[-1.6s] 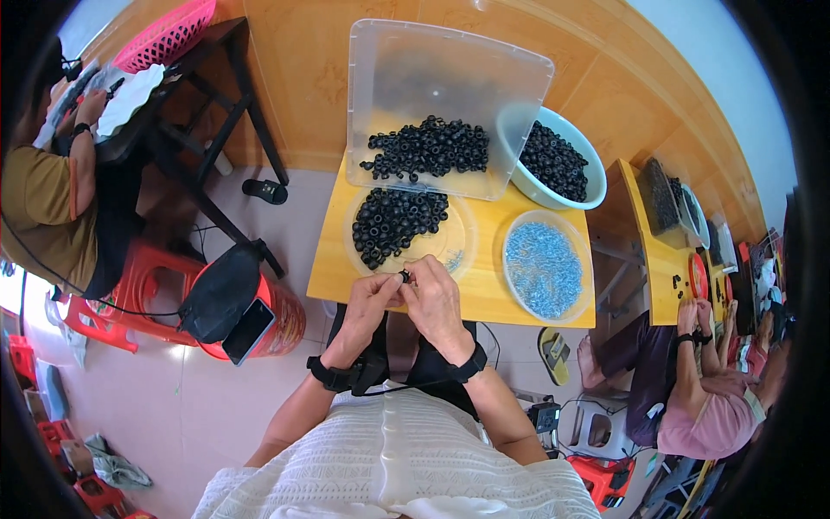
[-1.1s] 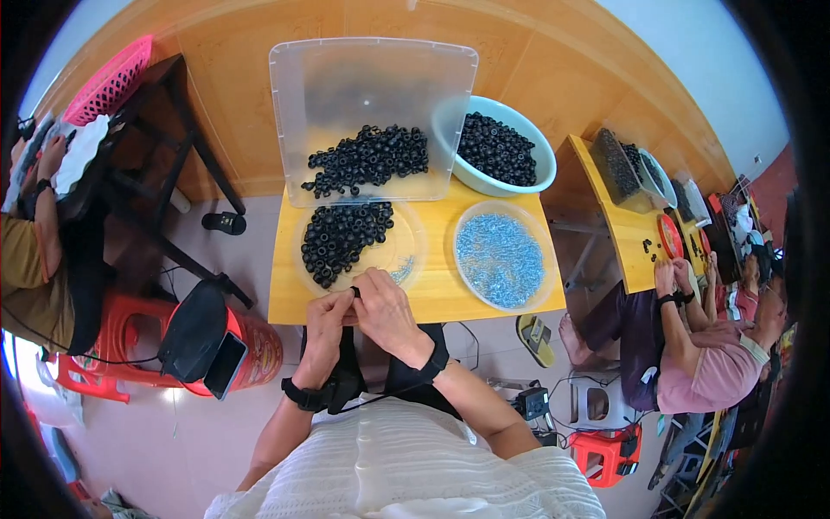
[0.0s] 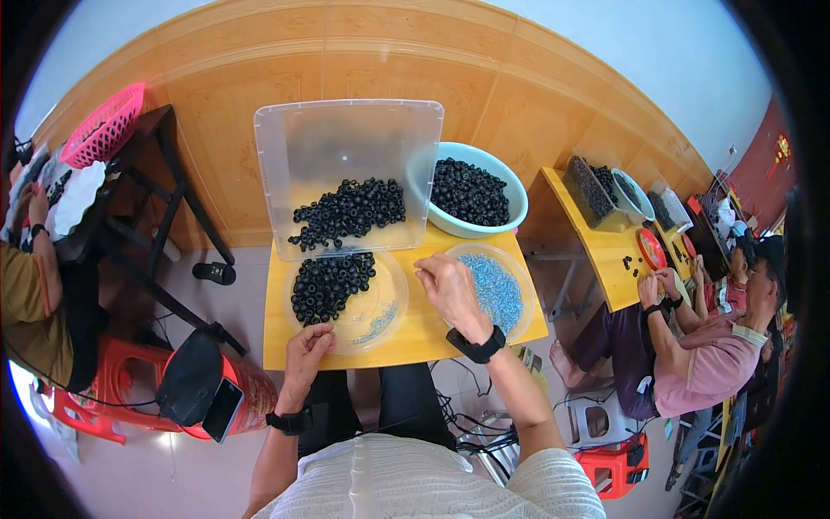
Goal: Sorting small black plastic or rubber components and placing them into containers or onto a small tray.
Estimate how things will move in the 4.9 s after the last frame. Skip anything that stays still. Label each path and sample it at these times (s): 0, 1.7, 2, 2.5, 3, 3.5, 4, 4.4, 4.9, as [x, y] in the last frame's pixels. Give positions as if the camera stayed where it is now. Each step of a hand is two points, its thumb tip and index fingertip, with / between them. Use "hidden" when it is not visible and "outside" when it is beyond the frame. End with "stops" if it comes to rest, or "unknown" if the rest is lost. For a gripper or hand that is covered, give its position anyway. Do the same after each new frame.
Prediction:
left hand: [328, 336]/[331, 327] [150, 507]/[164, 509] outside [123, 515]/outside unknown
right hand: [427, 271]/[423, 263] [661, 497]/[653, 497] [663, 500]/[658, 497] [665, 491]/[666, 488] [676, 497]/[687, 489] unknown

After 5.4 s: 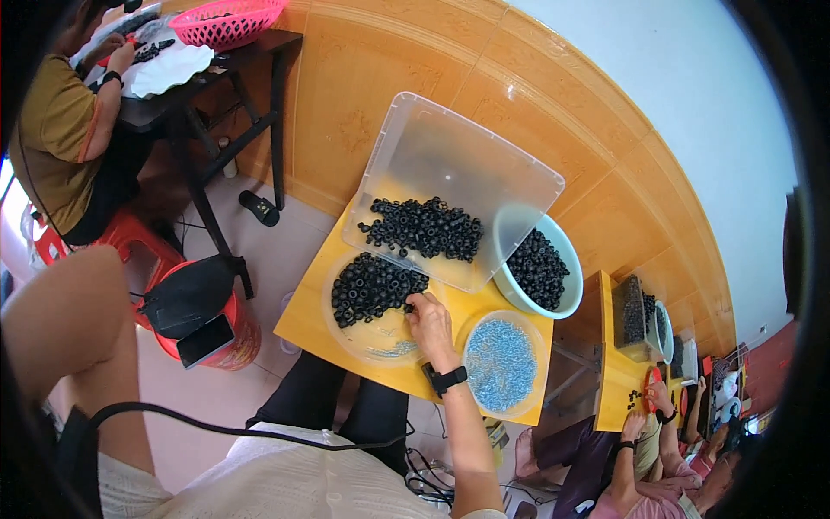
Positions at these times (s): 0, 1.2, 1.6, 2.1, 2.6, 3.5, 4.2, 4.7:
small black toy wheel: [409, 308] [350, 355] [345, 343] [344, 342] [347, 348] [358, 338] [343, 339] [342, 341]
right hand: [415, 314]/[411, 302] [356, 359]/[359, 346] [399, 314]/[412, 312] [395, 313]/[402, 312] [395, 315]/[398, 310] [367, 333]/[364, 332] [387, 335]/[384, 328] [391, 308]/[396, 306]

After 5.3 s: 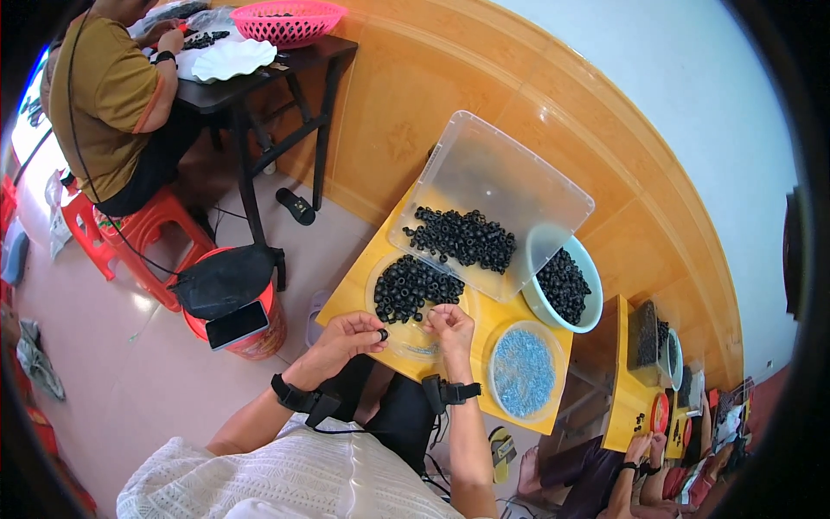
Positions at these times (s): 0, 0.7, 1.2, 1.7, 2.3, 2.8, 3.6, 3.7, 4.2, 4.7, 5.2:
small black toy wheel: [383, 333] [402, 328] [404, 333] [403, 340] [409, 335] [412, 335] [403, 346] [404, 346] [427, 339] hidden hidden
small black toy wheel: hidden [423, 323] [410, 334] [406, 341] [413, 336] [415, 335] [405, 347] [405, 348] [429, 341] hidden hidden
left hand: [377, 335]/[382, 328] [396, 330]/[400, 321] [400, 335]/[404, 325] [403, 346]/[405, 335] [406, 339]/[403, 331] [404, 332]/[408, 326] [397, 340]/[399, 355] [398, 340]/[400, 356] [404, 337]/[410, 351] [389, 334]/[396, 341] [390, 334]/[398, 341]
right hand: [431, 314]/[433, 312] [428, 324]/[422, 318] [419, 334]/[414, 325] [417, 343]/[413, 335] [414, 342]/[416, 338] [410, 340]/[419, 334] [404, 349]/[408, 346] [404, 349]/[408, 346] [424, 344]/[431, 338] [548, 295]/[558, 277] [420, 321]/[421, 310]

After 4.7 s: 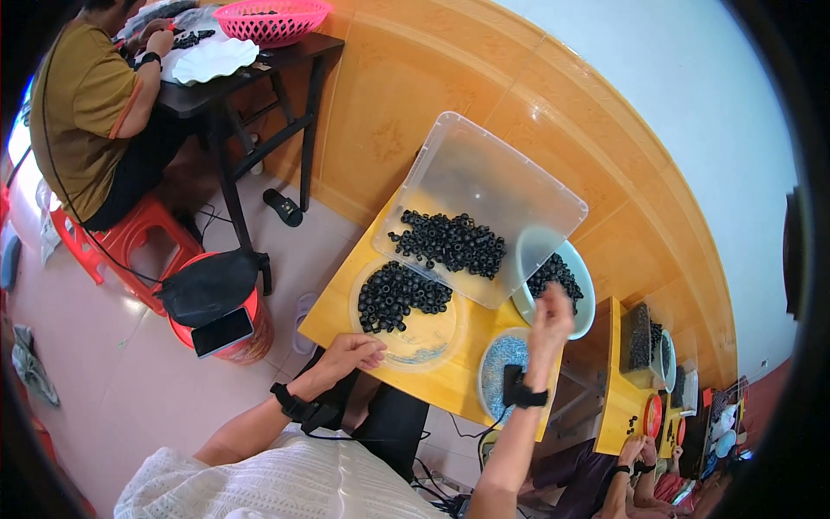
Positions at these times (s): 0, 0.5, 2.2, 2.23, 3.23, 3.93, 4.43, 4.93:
small black toy wheel: hidden hidden [367, 349] [368, 348] [375, 366] [378, 348] [376, 345] [386, 347]
right hand: [540, 303]/[551, 285] [408, 330]/[409, 318] [421, 336]/[421, 333] [421, 336]/[419, 334] [384, 361]/[384, 349] [399, 353]/[399, 349] [403, 351]/[403, 351] [397, 355]/[397, 347]

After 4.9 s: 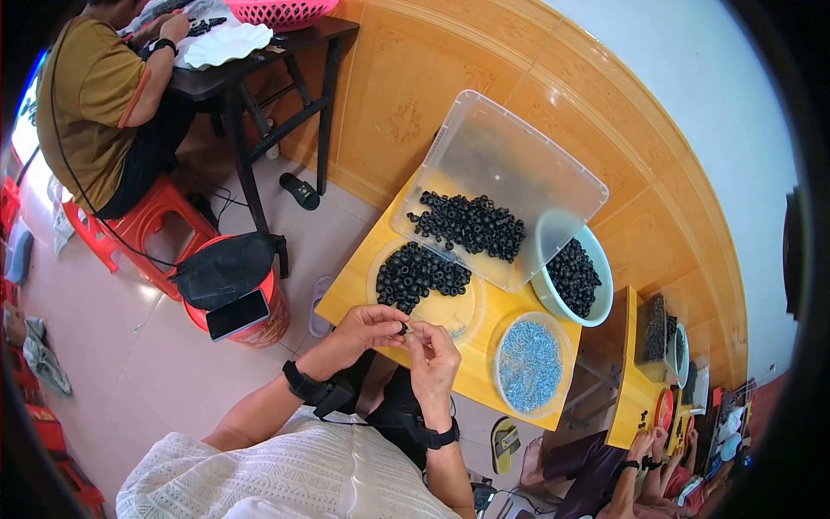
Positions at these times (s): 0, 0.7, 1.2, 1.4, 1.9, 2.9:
small black toy wheel: [402, 328] [391, 329] [384, 323] [382, 322] [381, 324] [409, 329]
small black toy wheel: hidden hidden hidden hidden [416, 311] [418, 330]
left hand: [396, 323]/[405, 319] [386, 324]/[393, 321] [376, 319]/[384, 314] [374, 318]/[382, 314] [374, 319]/[381, 315] [402, 330]/[409, 321]
right hand: [413, 336]/[414, 328] [404, 339]/[405, 332] [413, 319]/[417, 311] [408, 315]/[414, 308] [416, 313]/[417, 307] [423, 333]/[423, 325]

